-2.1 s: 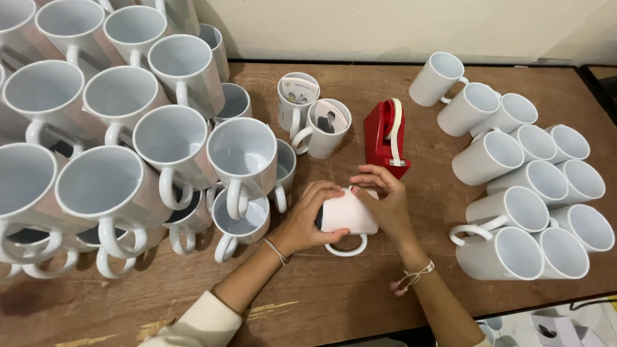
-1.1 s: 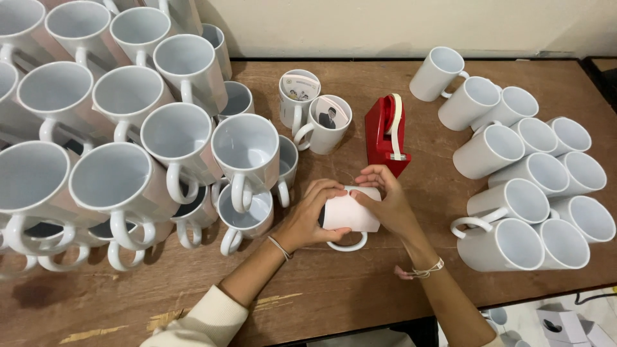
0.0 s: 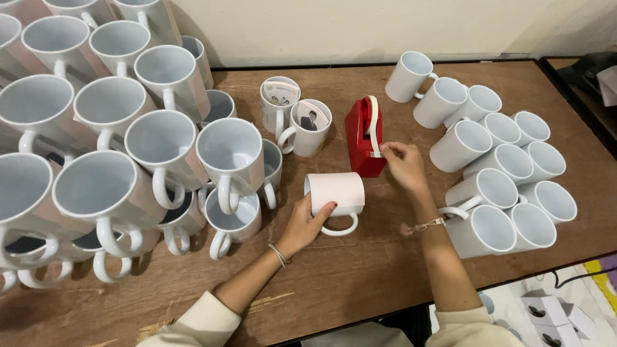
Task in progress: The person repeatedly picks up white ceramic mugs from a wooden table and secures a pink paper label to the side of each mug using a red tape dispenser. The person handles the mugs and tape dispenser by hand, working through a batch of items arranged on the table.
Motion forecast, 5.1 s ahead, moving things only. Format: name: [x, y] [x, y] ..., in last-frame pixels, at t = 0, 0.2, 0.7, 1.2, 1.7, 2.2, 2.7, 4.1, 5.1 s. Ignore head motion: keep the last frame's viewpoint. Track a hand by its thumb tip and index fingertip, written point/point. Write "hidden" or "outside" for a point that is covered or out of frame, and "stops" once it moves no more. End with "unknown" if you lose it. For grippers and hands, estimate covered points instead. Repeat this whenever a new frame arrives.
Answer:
white ceramic mug with pink label: [335, 195] [334, 194] [335, 195] [335, 194] [335, 195] [333, 194] [334, 193] [316, 215] [284, 223]
small piece of tape: hidden hidden [378, 160] [378, 160] [383, 167] [344, 206] hidden hidden hidden
left hand: [334, 204]/[330, 202] [333, 204]/[329, 203] [333, 203]/[328, 202] [332, 203]/[328, 202] [332, 203]/[329, 202] [332, 202]/[330, 200] [334, 200]/[331, 199] [323, 246]/[325, 228] [387, 231]/[380, 206]
right hand: [382, 148]/[384, 146] [376, 149]/[376, 146] [378, 165]/[380, 157] [379, 163]/[377, 154] [382, 172]/[382, 153] [344, 205]/[361, 194] [343, 194]/[355, 187] [311, 255]/[330, 203] [381, 235]/[372, 179]

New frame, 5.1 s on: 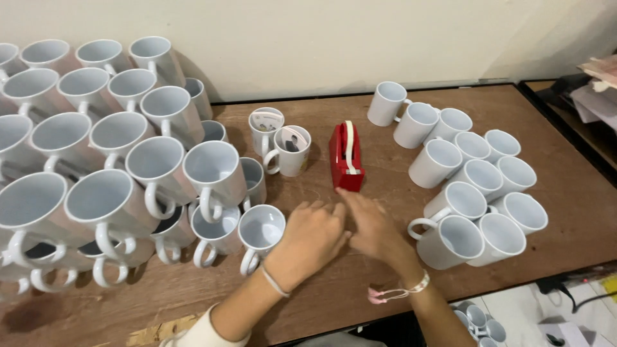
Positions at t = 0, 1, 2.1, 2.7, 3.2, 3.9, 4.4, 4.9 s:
white ceramic mug: [450, 242] [398, 244] [327, 225] [326, 226] [332, 221] [334, 225] [338, 227] [339, 228]
pink paper label: hidden hidden hidden [288, 138] [356, 170] [334, 231] [338, 231] [340, 231]
left hand: [345, 232]/[339, 211] [395, 219]/[395, 232] [330, 226]/[320, 233] [331, 228]/[328, 222] [328, 232]/[326, 224] [328, 224]/[329, 220] [337, 237]/[314, 208] [343, 246]/[336, 213]
right hand: [348, 240]/[339, 189] [389, 273]/[427, 234] [297, 150]/[309, 140] [295, 131]/[295, 127] [352, 165]/[355, 166] [337, 233]/[339, 210] [346, 238]/[347, 213] [347, 237]/[348, 209]

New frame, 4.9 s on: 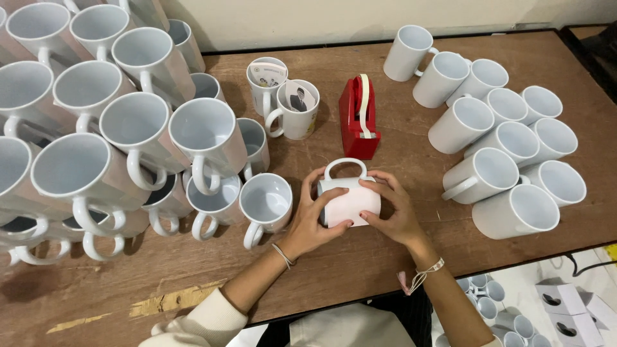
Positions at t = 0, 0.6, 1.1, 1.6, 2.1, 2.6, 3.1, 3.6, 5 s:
right hand: [358, 212]/[360, 181] [390, 207]/[399, 186] [393, 207]/[405, 183] [394, 199]/[401, 186] [368, 132]/[366, 133] [370, 142]/[371, 141] [366, 141]/[371, 144] [366, 138]/[366, 134] [368, 143]/[363, 137]

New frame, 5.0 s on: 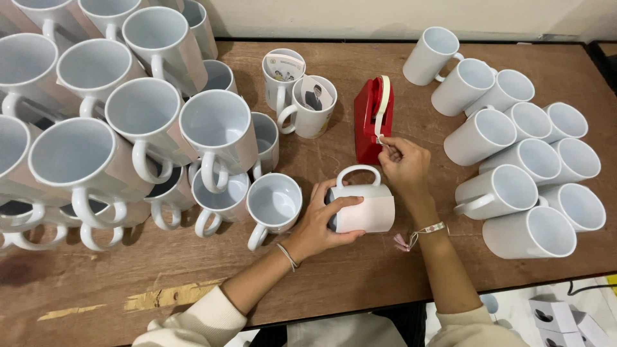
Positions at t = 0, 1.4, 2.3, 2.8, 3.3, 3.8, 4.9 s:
small piece of tape: [381, 142] [401, 190] hidden hidden hidden hidden hidden
left hand: [362, 234]/[360, 199] [361, 239]/[359, 204] [362, 236]/[360, 199] [361, 234]/[357, 192] [361, 218]/[350, 213] [355, 237]/[355, 229] [350, 237]/[349, 231]
right hand: [385, 148]/[380, 141] [398, 189]/[415, 156] [364, 189]/[383, 168] [363, 227]/[381, 177] [373, 232]/[378, 176] [377, 195]/[381, 176] [375, 206]/[368, 197]

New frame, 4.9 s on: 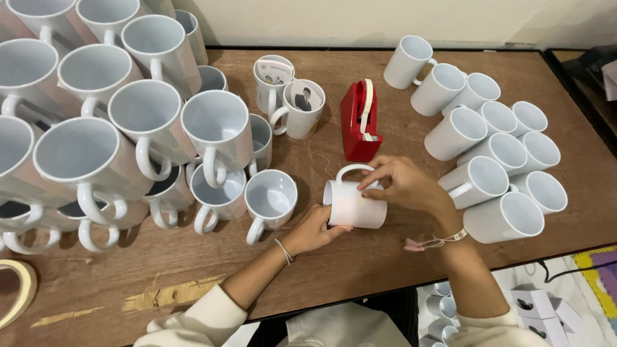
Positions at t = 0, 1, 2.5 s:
right hand: [365, 194]/[358, 187] [366, 195]/[361, 192] [366, 138]/[369, 135]

